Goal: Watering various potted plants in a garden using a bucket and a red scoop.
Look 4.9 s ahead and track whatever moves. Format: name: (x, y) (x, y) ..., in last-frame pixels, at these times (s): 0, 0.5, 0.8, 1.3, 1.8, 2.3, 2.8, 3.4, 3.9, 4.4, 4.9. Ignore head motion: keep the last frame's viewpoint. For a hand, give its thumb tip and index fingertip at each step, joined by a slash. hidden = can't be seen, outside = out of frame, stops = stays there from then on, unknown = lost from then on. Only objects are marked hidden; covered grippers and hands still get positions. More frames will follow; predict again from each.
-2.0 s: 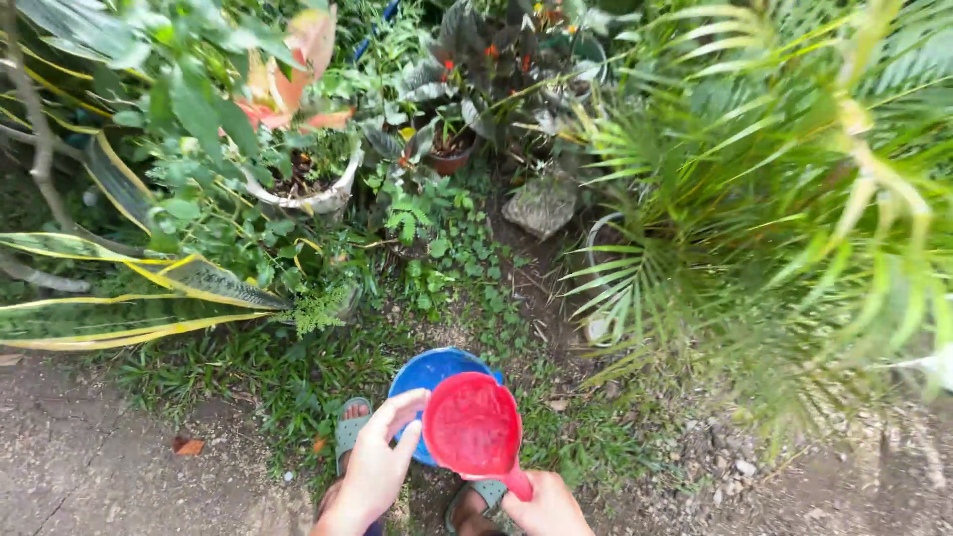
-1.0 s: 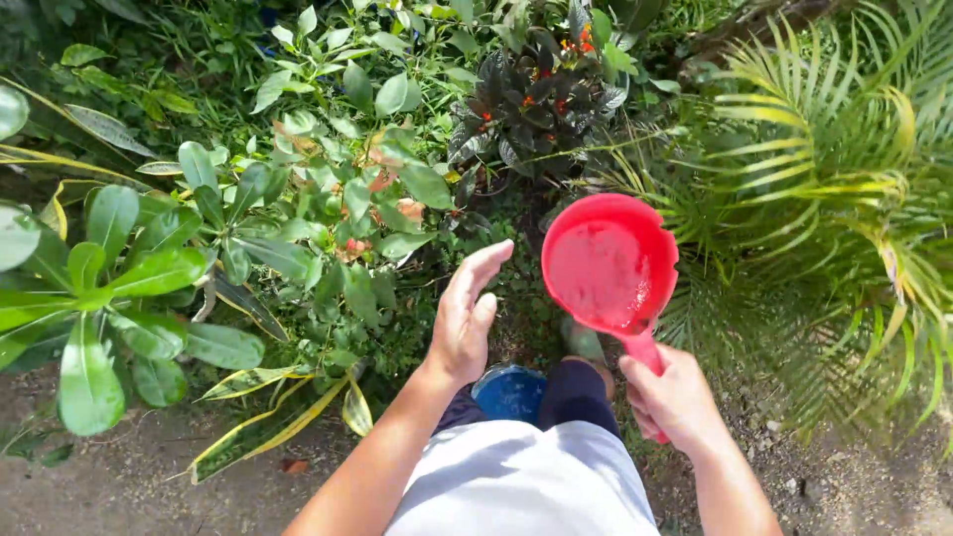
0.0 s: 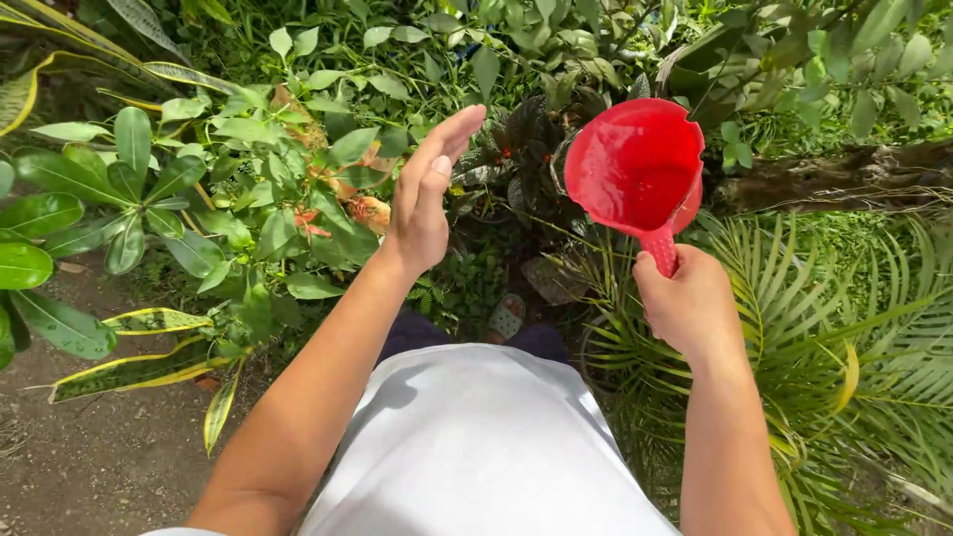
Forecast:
red plastic scoop: (637, 170) (635, 174) (650, 163) (669, 156) (702, 173) (689, 392) outside outside outside outside outside
left hand: (445, 158)/(475, 112) (459, 151)/(491, 107) (465, 153)/(495, 110) (477, 150)/(507, 106) (524, 163)/(559, 121) (574, 292)/(625, 267) (574, 467)/(622, 445) outside outside outside outside
right hand: (637, 255)/(644, 282) (637, 254)/(642, 276) (648, 243)/(659, 258) (664, 237)/(683, 245) (703, 256)/(701, 268) (657, 506)/(652, 497) outside outside outside outside outside

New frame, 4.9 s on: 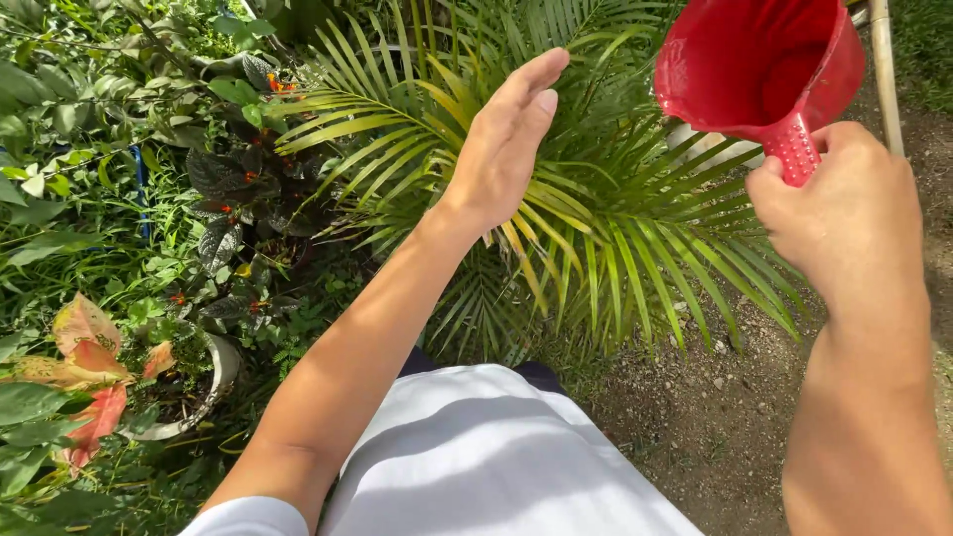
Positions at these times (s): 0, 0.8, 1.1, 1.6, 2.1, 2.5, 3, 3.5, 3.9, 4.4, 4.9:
red plastic scoop: (759, 67) (772, 63) (773, 64) (726, 96) (759, 94) (582, 227) (418, 437) outside (410, 466) (407, 431) (407, 431)
left hand: (550, 99)/(559, 53) (561, 95)/(570, 49) (562, 98)/(572, 53) (553, 119)/(564, 76) (570, 175)/(576, 138) (493, 343)/(487, 307) outside/(344, 534) outside (381, 511)/(373, 493) (397, 478)/(389, 461) (391, 471)/(387, 451)
right hand: (774, 164)/(807, 154) (780, 162)/(817, 147) (775, 166)/(815, 150) (716, 211)/(748, 197) (726, 214)/(753, 196) (654, 320)/(662, 296) (498, 487)/(509, 469) outside (436, 491)/(444, 480) (453, 416)/(458, 410) (450, 412)/(460, 412)

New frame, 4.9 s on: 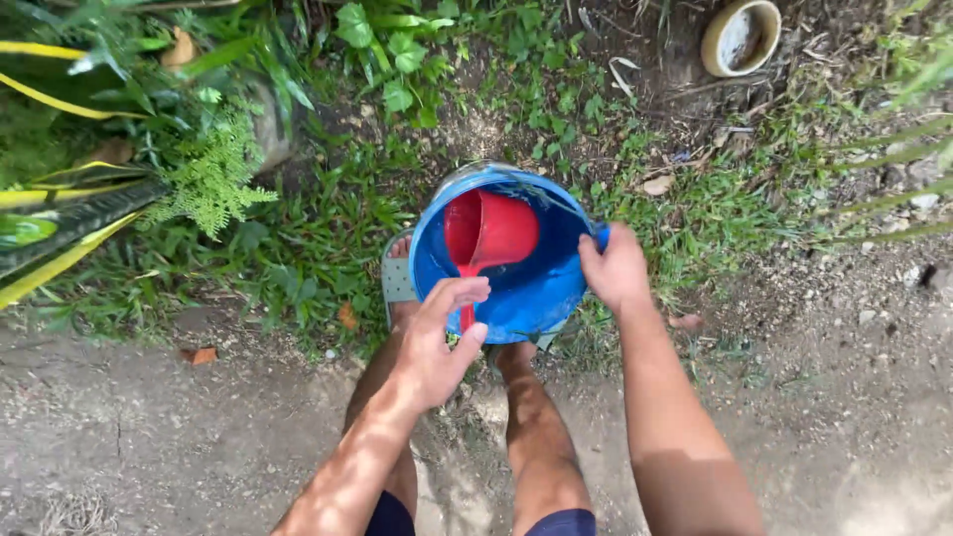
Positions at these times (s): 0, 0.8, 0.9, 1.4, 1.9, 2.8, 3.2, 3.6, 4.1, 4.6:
red plastic scoop: (488, 234) (564, 306) (598, 348) outside outside outside outside outside outside outside
blue plastic bucket: (502, 256) (541, 324) (566, 363) outside outside outside outside outside outside outside
left hand: (478, 327)/(478, 283) (550, 463)/(565, 402) outside/(638, 473) outside outside outside outside outside outside outside
right hand: (575, 238)/(591, 245) (564, 372)/(555, 402) (604, 429)/(594, 466) outside outside outside outside outside outside outside

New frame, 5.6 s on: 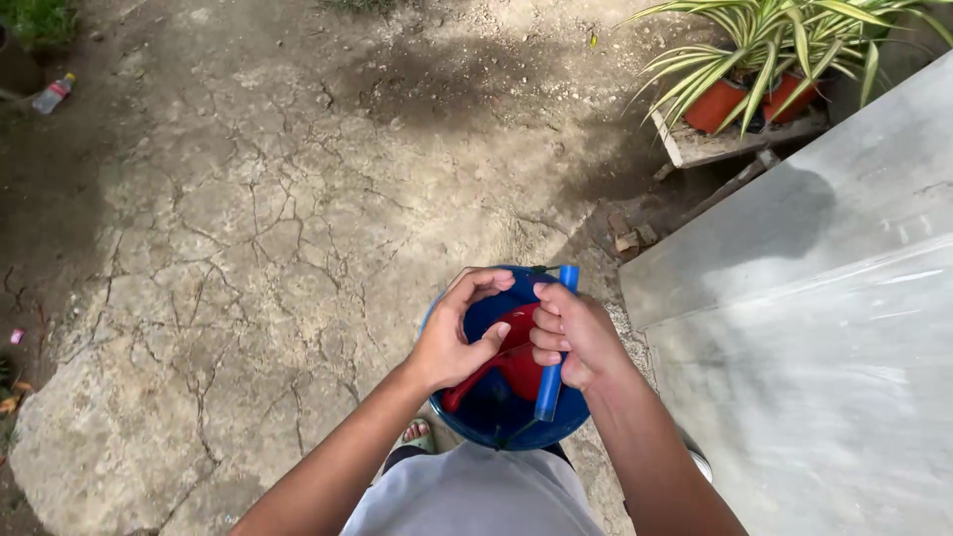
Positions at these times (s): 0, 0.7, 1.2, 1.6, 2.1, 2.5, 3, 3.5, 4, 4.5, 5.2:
red plastic scoop: (517, 353) (596, 29) outside outside outside outside outside (821, 3) (798, 32) stops
blue plastic bucket: (509, 357) (576, 58) outside outside outside outside outside (795, 12) (758, 51) stops
left hand: (505, 326)/(509, 279) (588, 1)/outside outside outside outside outside outside outside (792, 21)/(795, 31) (790, 20)/(790, 30) (792, 12)/(791, 23)
right hand: (542, 288)/(560, 309) outside outside outside outside outside outside (813, 1)/outside (770, 41)/(769, 35) (728, 60)/(723, 64) (728, 56)/(722, 53)

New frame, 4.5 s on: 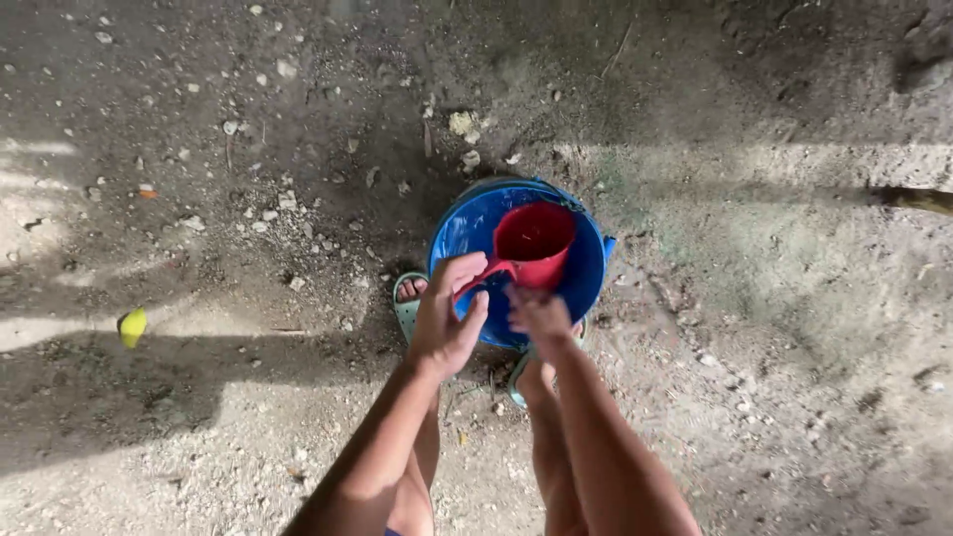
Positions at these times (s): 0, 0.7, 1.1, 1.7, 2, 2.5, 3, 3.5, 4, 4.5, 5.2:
red plastic scoop: (533, 246) (478, 261) (579, 454) hidden hidden hidden hidden hidden hidden hidden hidden
left hand: (487, 292)/(477, 257) (471, 312)/(460, 272) (500, 478)/(498, 393) unknown
right hand: (527, 289)/(530, 288) (484, 291)/(486, 306) (569, 399)/(558, 405) unknown

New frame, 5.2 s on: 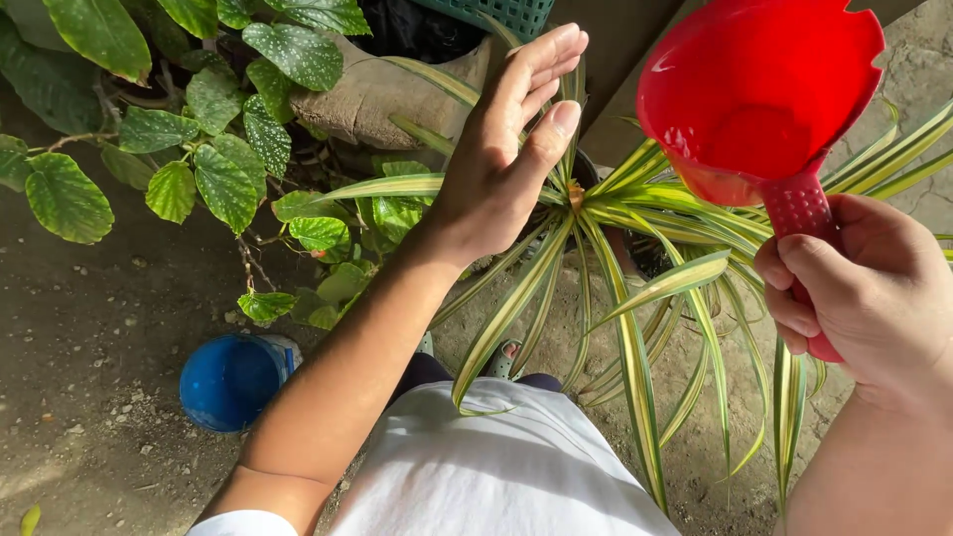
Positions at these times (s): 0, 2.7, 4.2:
red plastic scoop: (756, 104) hidden outside

